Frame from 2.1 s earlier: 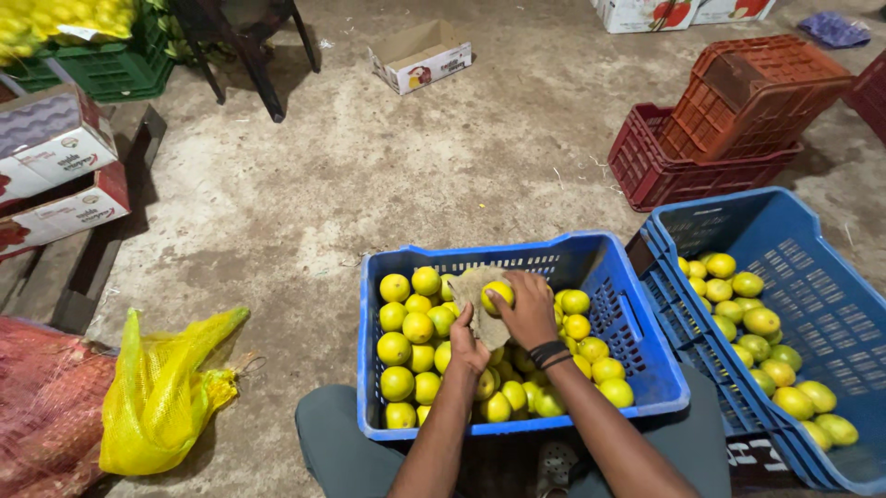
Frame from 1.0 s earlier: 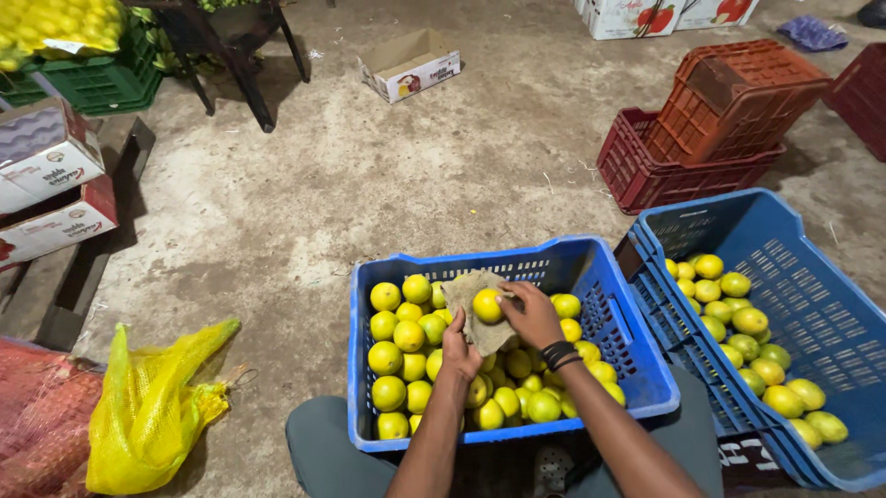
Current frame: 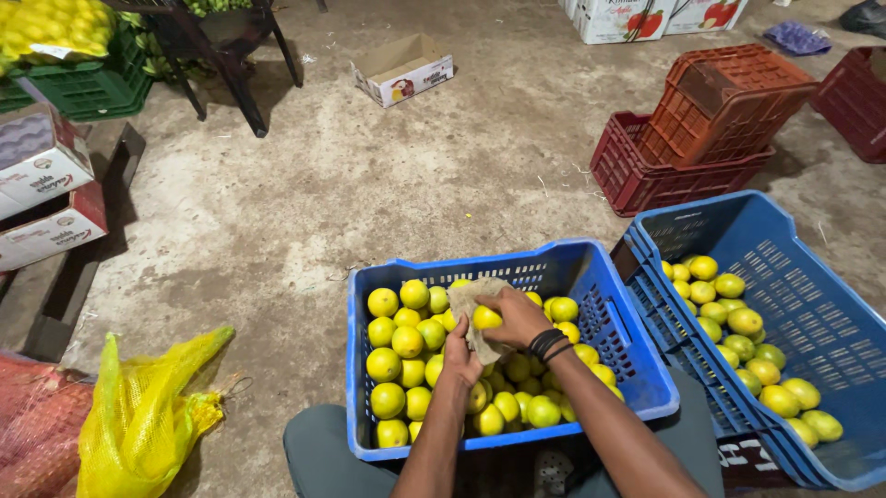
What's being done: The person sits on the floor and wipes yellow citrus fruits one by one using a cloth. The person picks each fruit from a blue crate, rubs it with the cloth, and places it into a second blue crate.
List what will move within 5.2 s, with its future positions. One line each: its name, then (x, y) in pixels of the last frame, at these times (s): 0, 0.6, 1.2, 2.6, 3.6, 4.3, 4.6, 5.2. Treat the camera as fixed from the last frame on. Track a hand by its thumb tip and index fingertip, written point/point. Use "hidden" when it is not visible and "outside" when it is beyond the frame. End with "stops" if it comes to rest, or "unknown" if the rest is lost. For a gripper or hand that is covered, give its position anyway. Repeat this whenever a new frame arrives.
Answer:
beige wiping cloth: (473, 307) (472, 306) (474, 303) (475, 310) (479, 312) (477, 307) (475, 317) (494, 319)
yellow citrus fruit: (489, 317) (487, 308) (481, 314) (495, 312) (504, 310) (495, 325) (496, 311) (545, 286)
right hand: (485, 332)/(480, 299) (484, 329)/(495, 295) (483, 331)/(480, 296) (487, 330)/(498, 293) (493, 326)/(502, 293) (487, 337)/(489, 303) (494, 337)/(486, 304) (527, 309)/(536, 276)

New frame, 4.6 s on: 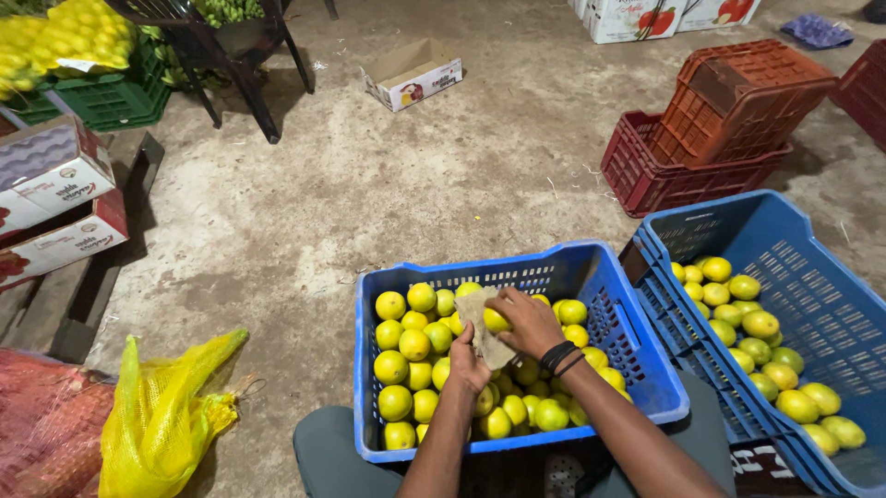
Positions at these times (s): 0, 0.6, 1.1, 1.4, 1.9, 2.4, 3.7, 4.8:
beige wiping cloth: (480, 321) (500, 322) (489, 317) (481, 315) (485, 317) (496, 314) (485, 322) (485, 325)
yellow citrus fruit: (497, 317) (541, 296) (802, 411) stops
yellow-green citrus fruit: hidden hidden hidden hidden (548, 331) (504, 311) (501, 330) (501, 339)
left hand: (469, 321)/(491, 314) (467, 321)/(490, 312) (454, 316)/(476, 305) (446, 321)/(465, 304) (449, 319)/(471, 304) (478, 317)/(495, 310) (476, 323)/(499, 319) (473, 326)/(498, 322)
right hand: (499, 341)/(492, 308) (532, 313)/(542, 280) (576, 312)/(579, 285) (543, 364)/(547, 322) (542, 337)/(546, 315) (511, 324)/(512, 294) (494, 344)/(499, 315) (494, 351)/(498, 324)

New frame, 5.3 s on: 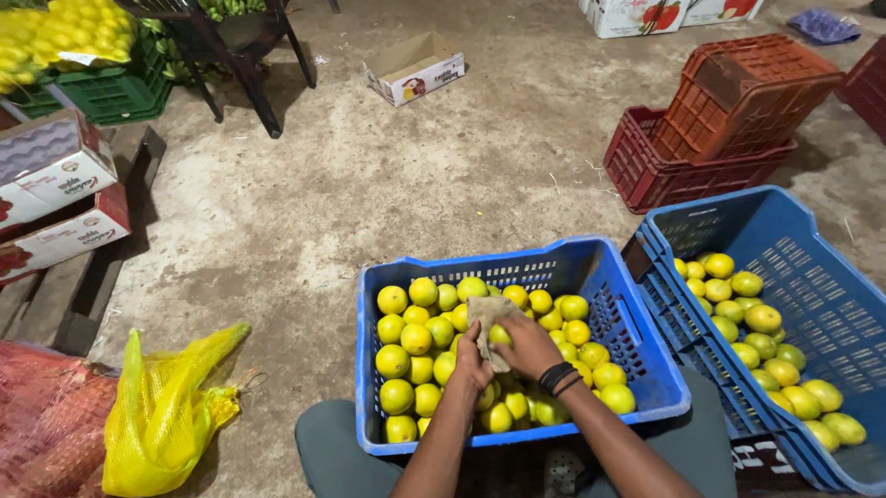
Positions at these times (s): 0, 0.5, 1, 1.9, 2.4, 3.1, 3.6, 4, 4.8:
yellow-green citrus fruit: (501, 333) (495, 319) (500, 325) (491, 309) (493, 314) (491, 316) (498, 311) (493, 332) (500, 324)
left hand: (478, 315)/(500, 310) (470, 316)/(494, 310) (470, 316)/(494, 309) (464, 315)/(486, 305) (465, 313)/(486, 305) (462, 314)/(482, 303) (468, 311)/(487, 305) (469, 314)/(495, 308) (475, 315)/(499, 310)
right hand: (493, 345)/(496, 318) (489, 331)/(498, 304) (495, 338)/(493, 310) (488, 307)/(499, 294) (492, 303)/(499, 291) (486, 331)/(491, 302) (487, 322)/(497, 298) (492, 346)/(497, 315) (496, 342)/(488, 308)

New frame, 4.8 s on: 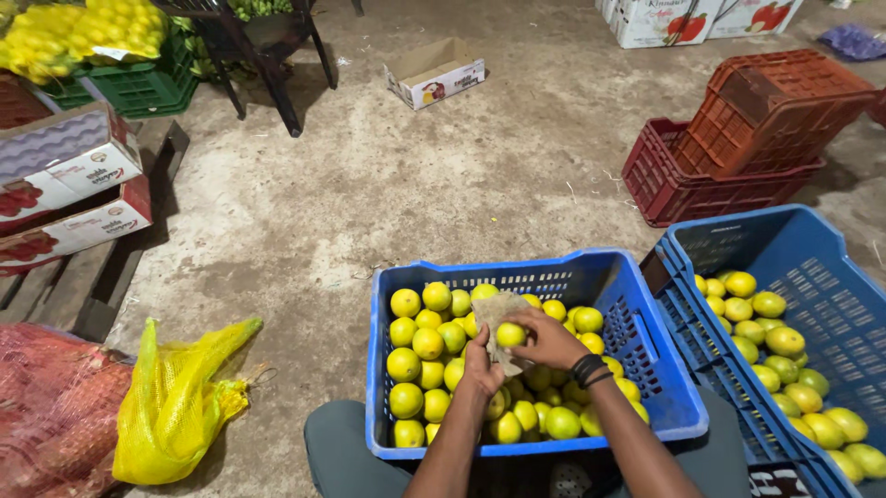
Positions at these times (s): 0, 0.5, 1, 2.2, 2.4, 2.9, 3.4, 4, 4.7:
yellow-green citrus fruit: (511, 335) (513, 333) (507, 347) (514, 324) (510, 334) (503, 341) (505, 332) (715, 283) (869, 448)
left hand: (485, 324)/(510, 320) (485, 323)/(510, 318) (484, 323)/(511, 324) (482, 318)/(505, 314) (478, 316)/(505, 312) (475, 317)/(501, 312) (479, 320)/(505, 315) (477, 319)/(501, 313) (467, 318)/(489, 307)
right hand: (507, 352)/(500, 317) (514, 354)/(507, 318) (506, 368)/(491, 336) (503, 342)/(503, 310) (507, 354)/(506, 317) (505, 361)/(501, 325) (508, 352)/(501, 317) (688, 303)/(719, 273) (577, 356)/(586, 314)

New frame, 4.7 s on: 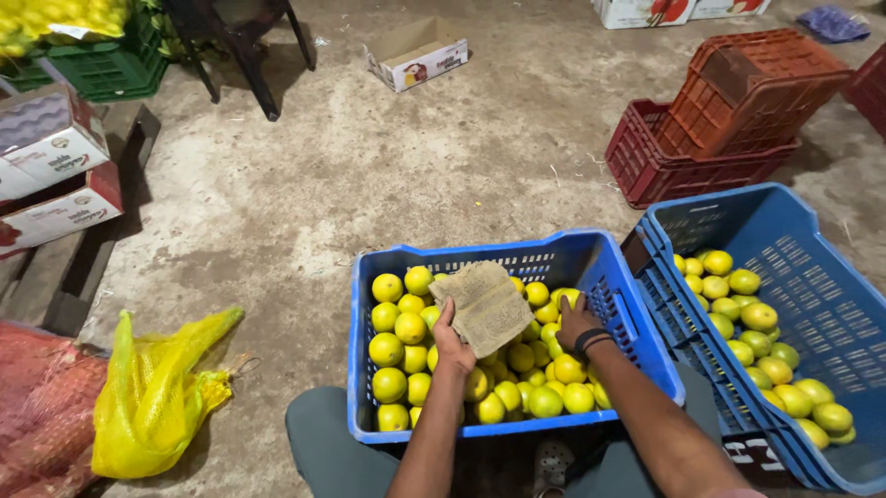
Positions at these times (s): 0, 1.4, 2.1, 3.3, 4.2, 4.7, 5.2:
yellow citrus fruit: (569, 300) (480, 298) (478, 317) (487, 299) (481, 310) (485, 328) (486, 319)
right hand: (559, 334)/(567, 293) (476, 317)/(483, 286) (474, 326)/(475, 304) (477, 309)/(485, 285) (481, 326)/(487, 266) (485, 345)/(484, 316) (478, 331)/(484, 300)

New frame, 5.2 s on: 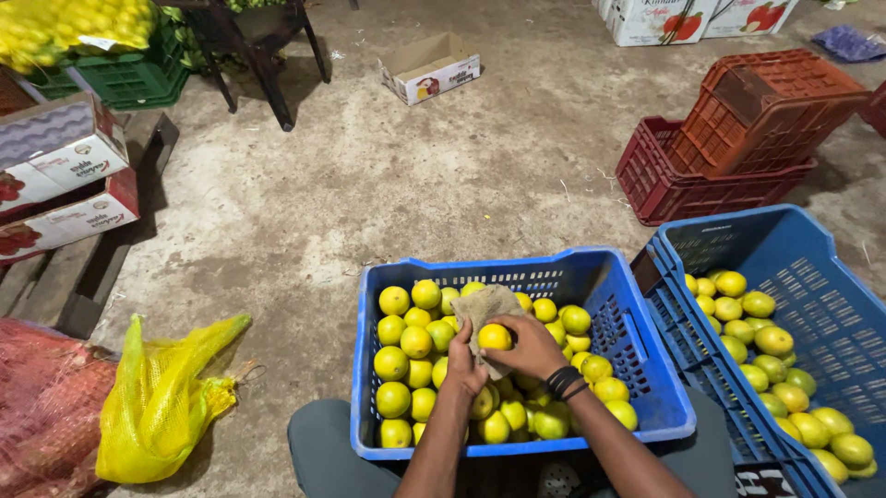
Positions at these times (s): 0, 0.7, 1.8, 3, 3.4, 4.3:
beige wiping cloth: (486, 315) (497, 337) (494, 324) (495, 340) stops
yellow citrus fruit: (494, 339) (508, 317) (497, 337) (508, 317) stops
right hand: (486, 350)/(493, 319) (507, 342)/(498, 303) (495, 355)/(487, 322) (501, 342)/(499, 304) (503, 344)/(499, 308) (504, 337)/(495, 302)

